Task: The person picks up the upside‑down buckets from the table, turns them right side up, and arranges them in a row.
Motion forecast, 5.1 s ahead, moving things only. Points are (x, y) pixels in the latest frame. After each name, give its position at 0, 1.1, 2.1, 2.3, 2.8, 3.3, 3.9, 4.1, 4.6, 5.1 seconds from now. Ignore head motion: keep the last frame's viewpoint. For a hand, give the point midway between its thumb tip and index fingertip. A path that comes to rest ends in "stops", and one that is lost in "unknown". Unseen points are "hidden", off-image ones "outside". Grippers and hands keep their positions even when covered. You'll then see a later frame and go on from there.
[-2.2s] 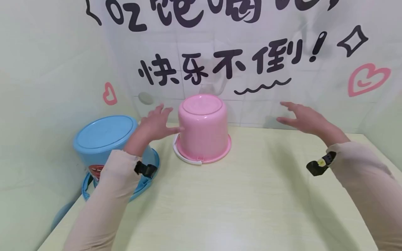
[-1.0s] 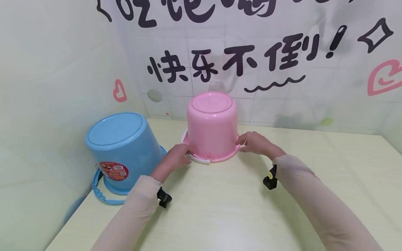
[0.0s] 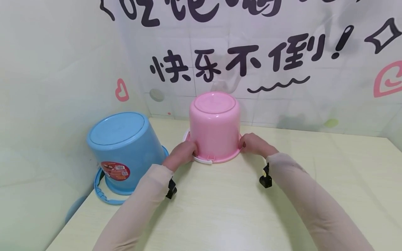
pink plastic bucket: (215, 128) (214, 119) (216, 106) (218, 108) (220, 114) (223, 120) (224, 122) (223, 122) (221, 121) (220, 119)
left hand: (190, 157) (187, 147) (195, 137) (197, 135) (198, 130) (197, 127) (189, 119) (185, 118) (182, 118) (177, 117)
right hand: (234, 150) (235, 142) (249, 116) (250, 110) (250, 99) (245, 91) (235, 88) (233, 88) (236, 92) (239, 96)

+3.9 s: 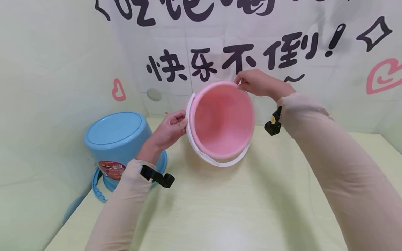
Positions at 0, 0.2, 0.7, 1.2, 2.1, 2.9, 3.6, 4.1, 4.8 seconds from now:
left hand: (186, 119) (182, 118) (178, 117) (174, 116) (176, 112) (178, 116) (179, 123) (174, 124) (176, 130)
right hand: (231, 87) (229, 87) (232, 91) (235, 95) (244, 99) (244, 101) (245, 102) (249, 102) (239, 110)

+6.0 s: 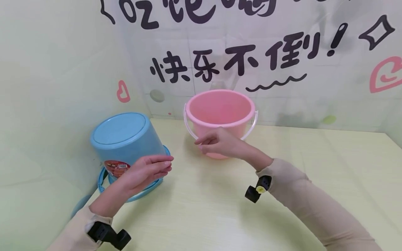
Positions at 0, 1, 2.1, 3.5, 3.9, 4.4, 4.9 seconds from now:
blue plastic bucket: (128, 152) (128, 152) (128, 152) (129, 149) (128, 145) (126, 137) (123, 133)
left hand: (165, 161) (147, 175) (144, 189) (136, 192) (133, 186) (128, 175) (122, 166)
right hand: (192, 147) (170, 161) (165, 161) (165, 162) (165, 159) (164, 150) (161, 145)

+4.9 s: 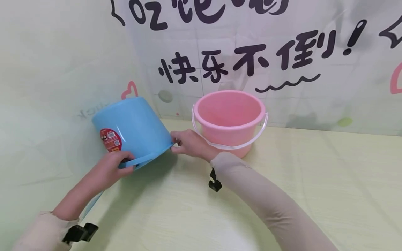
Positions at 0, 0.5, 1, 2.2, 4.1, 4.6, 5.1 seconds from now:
blue plastic bucket: (132, 134) (131, 134) (138, 139) (154, 140) (149, 130) (152, 130) (154, 131)
left hand: (130, 166) (123, 151) (119, 136) (106, 131) unknown
right hand: (169, 146) (164, 135) (162, 121) (167, 108) (177, 113) stops

